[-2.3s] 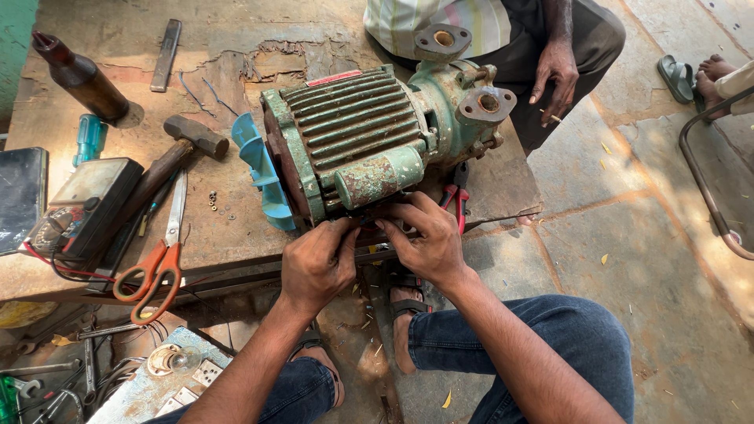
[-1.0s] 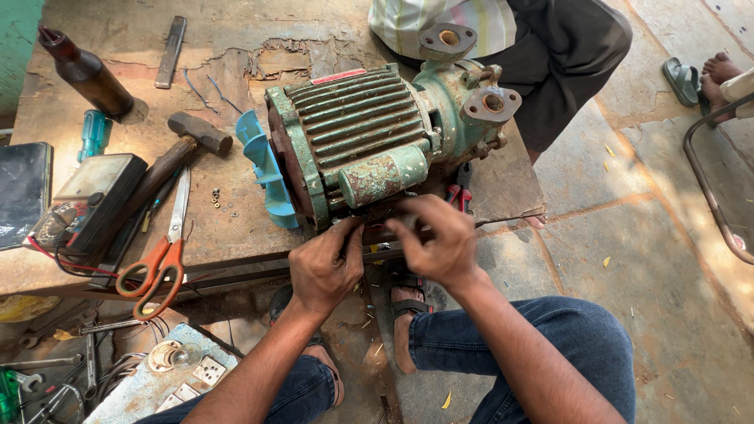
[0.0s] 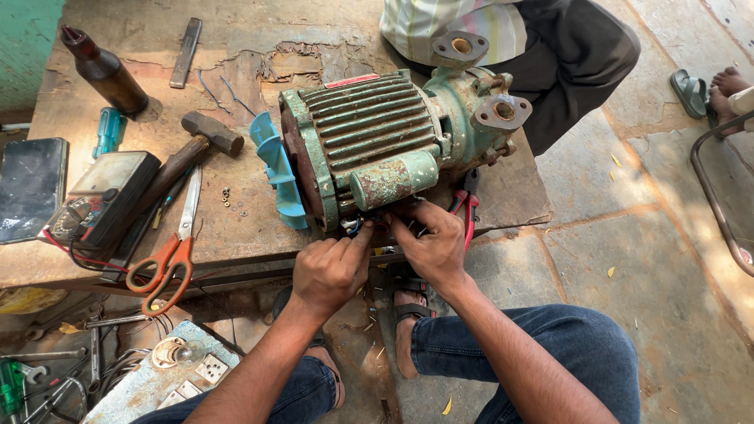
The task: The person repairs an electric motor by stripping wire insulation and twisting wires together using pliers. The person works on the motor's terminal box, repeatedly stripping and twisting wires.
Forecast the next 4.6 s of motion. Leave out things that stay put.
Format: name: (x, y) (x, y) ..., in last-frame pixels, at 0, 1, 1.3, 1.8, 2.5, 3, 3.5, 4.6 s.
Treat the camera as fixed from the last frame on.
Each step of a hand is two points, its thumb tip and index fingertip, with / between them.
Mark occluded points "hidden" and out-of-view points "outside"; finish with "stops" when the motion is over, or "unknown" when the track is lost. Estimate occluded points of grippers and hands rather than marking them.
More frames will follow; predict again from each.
right hand: (393, 216)/(394, 210) (390, 213)/(391, 220) (387, 217)/(388, 217) (380, 223)/(375, 222) (375, 228)/(373, 225) (382, 227)/(389, 221) (386, 225)/(393, 221) (402, 211)/(396, 210)

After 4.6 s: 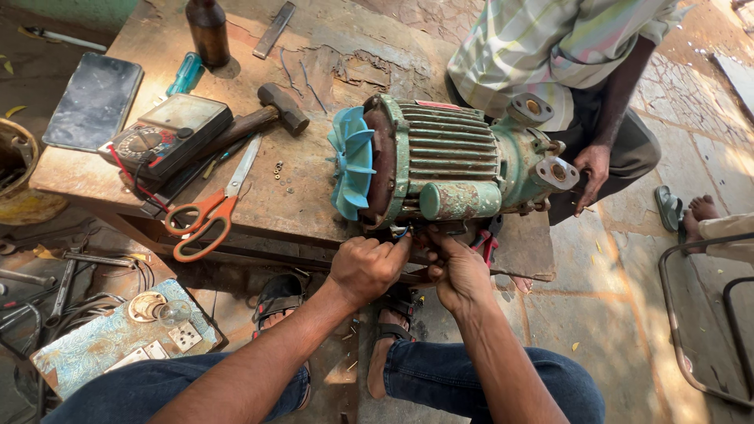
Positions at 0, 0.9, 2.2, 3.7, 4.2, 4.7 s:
left hand: (403, 246)/(406, 233) (430, 224)/(416, 203) (428, 224)/(417, 194) (416, 230)/(418, 200) (420, 229)/(412, 199) (425, 230)/(414, 200)
right hand: (439, 231)/(433, 229) (431, 225)/(429, 239) (431, 224)/(426, 228) (431, 247)/(436, 241) (434, 241)/(434, 232) (435, 235)/(435, 230)

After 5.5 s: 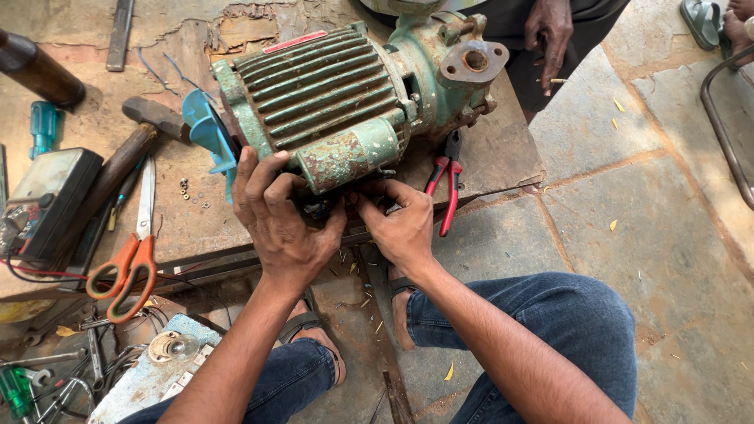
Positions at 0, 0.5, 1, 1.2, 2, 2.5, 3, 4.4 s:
small brass nut: hidden hidden hidden (197, 204) (330, 269) (339, 246) hidden hidden
left hand: (340, 193)/(300, 183) (342, 208)/(299, 178) (197, 208)/(190, 199) (199, 209)/(193, 203) (333, 265)/(337, 272) (332, 249)/(339, 247) (160, 188)/(148, 188) (210, 223)/(202, 228)
right hand: (358, 194)/(360, 186) (363, 201)/(367, 193) (394, 209)/(399, 195) (395, 207)/(400, 192) (332, 277)/(329, 264) (346, 248)/(351, 235) (352, 212)/(358, 204) (335, 276)/(335, 268)

